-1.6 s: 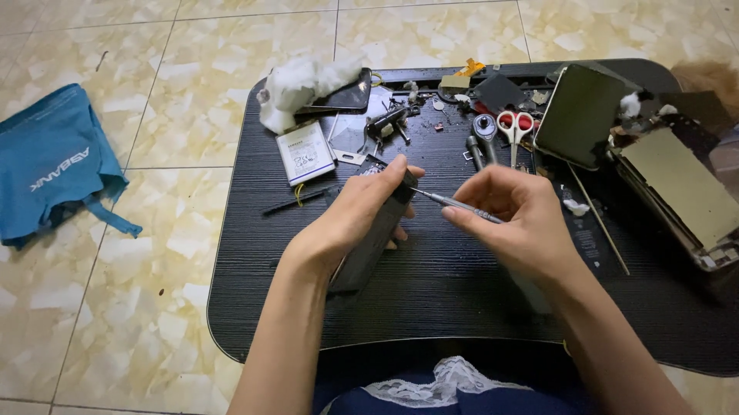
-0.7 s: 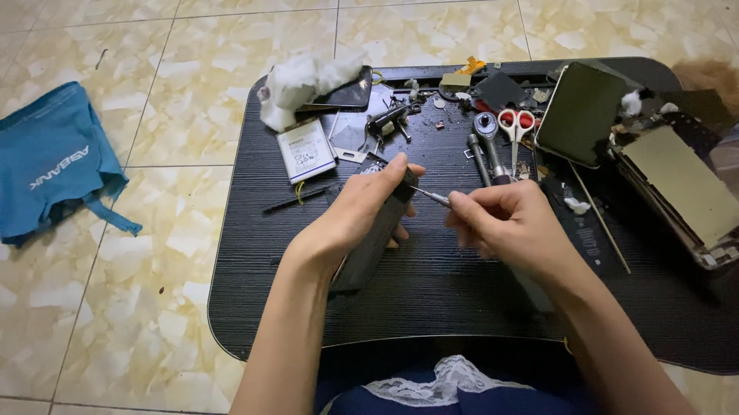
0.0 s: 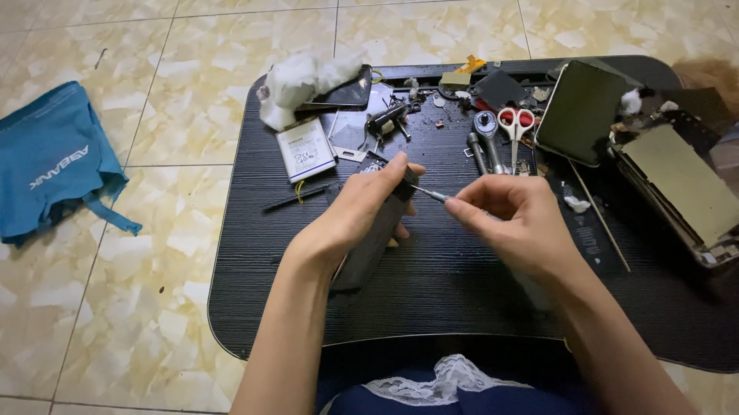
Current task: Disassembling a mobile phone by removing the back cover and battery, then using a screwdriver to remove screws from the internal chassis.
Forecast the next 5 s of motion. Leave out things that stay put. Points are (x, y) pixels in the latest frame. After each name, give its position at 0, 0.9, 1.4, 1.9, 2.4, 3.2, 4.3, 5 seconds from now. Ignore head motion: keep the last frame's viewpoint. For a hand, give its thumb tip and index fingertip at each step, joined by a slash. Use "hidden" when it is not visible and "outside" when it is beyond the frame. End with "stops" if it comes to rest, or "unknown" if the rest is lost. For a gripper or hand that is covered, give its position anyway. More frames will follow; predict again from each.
grey phone chassis: (373, 237) (389, 227) (389, 235) (385, 232) (389, 223) (399, 235) (402, 233) (319, 190)
small silver screwdriver: (450, 202) (464, 174) (464, 170) (464, 170) (472, 165) (450, 171) (450, 173) (369, 80)
left hand: (406, 151)/(421, 172) (358, 129)/(433, 136) (363, 140)/(434, 143) (363, 149)/(430, 142) (401, 133)/(434, 150) (404, 143)/(430, 169) (400, 140)/(432, 168) (259, 111)/(314, 117)
right hand: (455, 207)/(451, 211) (472, 188)/(473, 193) (471, 186)/(472, 189) (472, 187)/(473, 191) (465, 183)/(463, 178) (432, 179)/(423, 173) (426, 185)/(428, 179) (363, 97)/(366, 94)

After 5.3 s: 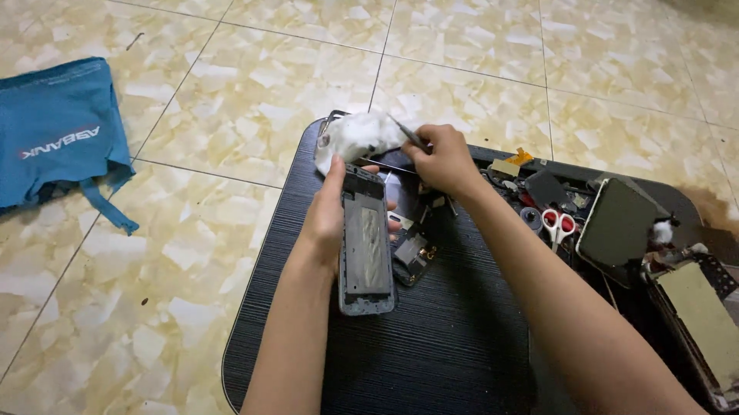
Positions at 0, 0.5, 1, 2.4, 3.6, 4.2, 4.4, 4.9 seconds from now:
grey phone chassis: (366, 240) (402, 262) (434, 297) (421, 293) (389, 292) stops
small silver screwdriver: (415, 139) (475, 208) (512, 263) (505, 272) (483, 266) (493, 267) (488, 266) (485, 262)
left hand: (333, 156)/(375, 169) (374, 170)/(424, 181) (426, 203)/(483, 218) (460, 219)/(450, 277) (448, 224)/(427, 260) (456, 224)/(435, 261) stops
right hand: (408, 148)/(409, 150) (484, 213)/(462, 220) (507, 274)/(507, 248) (511, 283)/(501, 263) (485, 268)/(480, 279) (500, 255)/(492, 289) (492, 260)/(488, 284) (490, 259)/(485, 282)

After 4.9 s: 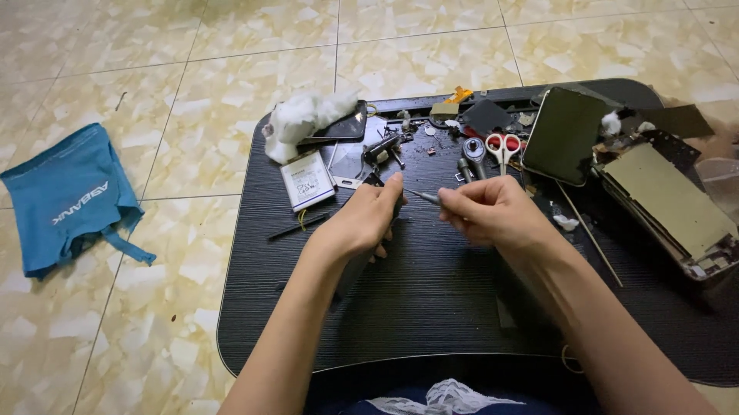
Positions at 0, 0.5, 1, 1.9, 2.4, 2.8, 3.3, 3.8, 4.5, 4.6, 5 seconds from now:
right hand: (442, 196)/(444, 219) (442, 196)/(444, 217) (444, 197)/(445, 207) (442, 192)/(440, 225) (440, 195)/(437, 224) (443, 188)/(438, 220) (438, 208)/(441, 211) (435, 211)/(439, 215) (430, 216)/(440, 215) (432, 201)/(435, 221) (435, 208)/(441, 216)

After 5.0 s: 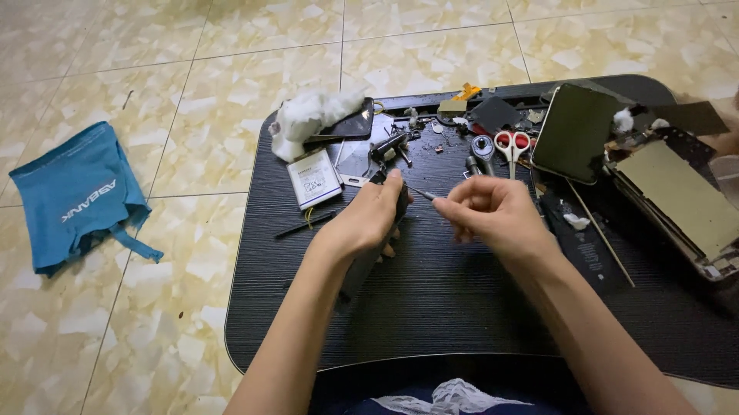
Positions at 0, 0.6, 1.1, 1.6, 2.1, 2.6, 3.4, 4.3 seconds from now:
grey phone chassis: (367, 251) (367, 254) (371, 243) (363, 239) (360, 241) (358, 241) (351, 256) (351, 258)
small silver screwdriver: (435, 198) (448, 202) (435, 196) (433, 192) (417, 186) (427, 183) (431, 203) (425, 201)
left hand: (394, 164)/(398, 206) (394, 170)/(403, 212) (388, 165)/(398, 214) (372, 159)/(397, 201) (367, 157)/(395, 198) (375, 162)/(401, 197) (378, 177)/(382, 224) (376, 175)/(379, 216)
right hand: (439, 206)/(445, 213) (439, 212)/(449, 200) (436, 202)/(443, 215) (440, 197)/(434, 199) (425, 190)/(418, 185) (434, 186)/(425, 186) (437, 187)/(439, 221) (429, 202)/(432, 215)

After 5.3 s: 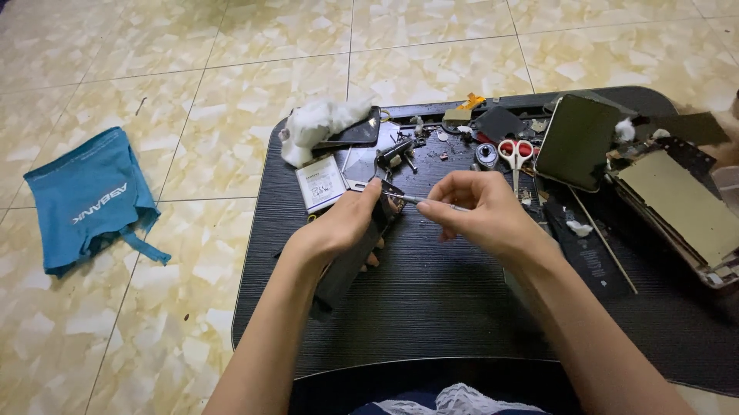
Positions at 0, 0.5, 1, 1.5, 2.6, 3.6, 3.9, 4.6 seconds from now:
left hand: (393, 175)/(392, 225) (388, 174)/(387, 230) (382, 172)/(383, 218) stops
right hand: (421, 206)/(428, 209) (422, 205)/(428, 220) (421, 196)/(426, 219) (425, 188)/(427, 220) (420, 187)/(424, 216) (426, 174)/(431, 211) (417, 197)/(427, 214) (420, 202)/(428, 212)

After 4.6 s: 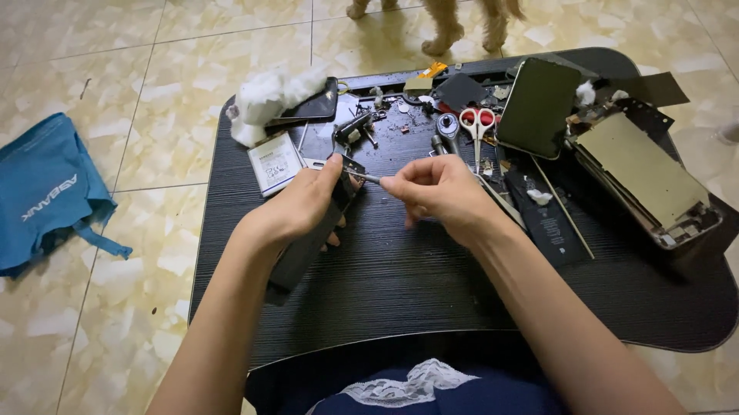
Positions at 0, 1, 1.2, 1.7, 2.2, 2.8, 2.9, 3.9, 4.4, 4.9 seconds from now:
grey phone chassis: (315, 233) (339, 239) (340, 239) (341, 238) (340, 239) (340, 238) (339, 238) (353, 242) (375, 253) (378, 245)
small silver screwdriver: (382, 181) (417, 180) (415, 182) (410, 185) (419, 184) (411, 181) (409, 181) (428, 173) (437, 171) (442, 170)
left hand: (343, 149)/(345, 201) (372, 151)/(375, 208) (368, 152)/(374, 210) (365, 151)/(373, 209) (370, 153)/(375, 209) (366, 153)/(371, 205) (362, 151)/(372, 205) (333, 159)/(399, 168) (347, 169)/(417, 171) (317, 167)/(398, 158)
right hand: (385, 185)/(394, 194) (420, 169)/(425, 194) (419, 174)/(422, 198) (411, 184)/(414, 198) (419, 170)/(424, 197) (412, 183)/(417, 195) (413, 182)/(416, 193) (427, 179)/(433, 167) (441, 178)/(443, 167) (447, 178)/(444, 166)

